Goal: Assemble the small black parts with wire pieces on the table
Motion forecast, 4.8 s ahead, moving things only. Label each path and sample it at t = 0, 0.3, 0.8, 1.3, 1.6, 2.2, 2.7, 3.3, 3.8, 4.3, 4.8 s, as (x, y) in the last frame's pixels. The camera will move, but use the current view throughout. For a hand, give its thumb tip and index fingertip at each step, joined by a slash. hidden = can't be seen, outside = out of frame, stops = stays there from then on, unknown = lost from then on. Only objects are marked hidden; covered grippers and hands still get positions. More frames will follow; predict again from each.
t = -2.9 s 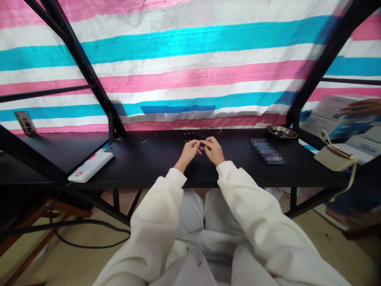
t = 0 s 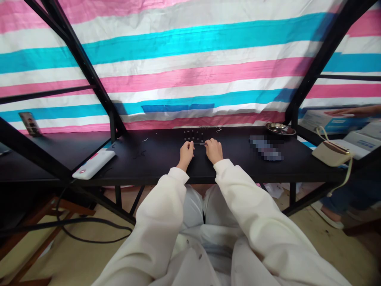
small black part with wire: (201, 145) (199, 143) (199, 148) (220, 134) (218, 133) (219, 134) stops
left hand: (192, 141)/(193, 148) (196, 143)/(195, 147) (196, 142)/(196, 148) (199, 149)/(199, 155) (200, 151)/(200, 157) (201, 151)/(201, 157) (201, 151)/(200, 157) (199, 148)/(200, 153) (199, 144)/(198, 146) stops
right hand: (207, 145)/(205, 144) (204, 145)/(201, 143) (199, 151)/(199, 153) (219, 135)/(220, 136) (219, 135)/(219, 136) (220, 138)/(220, 138) (218, 148)/(218, 146) (200, 140)/(203, 142) (205, 148)/(201, 146) (207, 142)/(208, 145) (207, 143)/(207, 145)

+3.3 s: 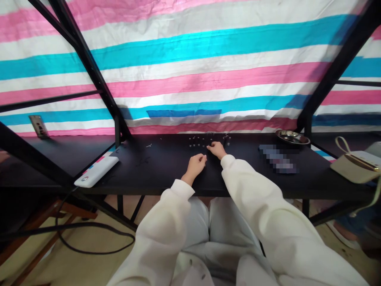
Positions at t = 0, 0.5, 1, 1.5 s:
small black part: (208, 147) (208, 154) stops
left hand: (206, 156)/(206, 162) (206, 152)/(205, 155) stops
right hand: (207, 147)/(209, 149) (212, 157)/(208, 154) (214, 151)/(215, 153) (214, 151)/(214, 153)

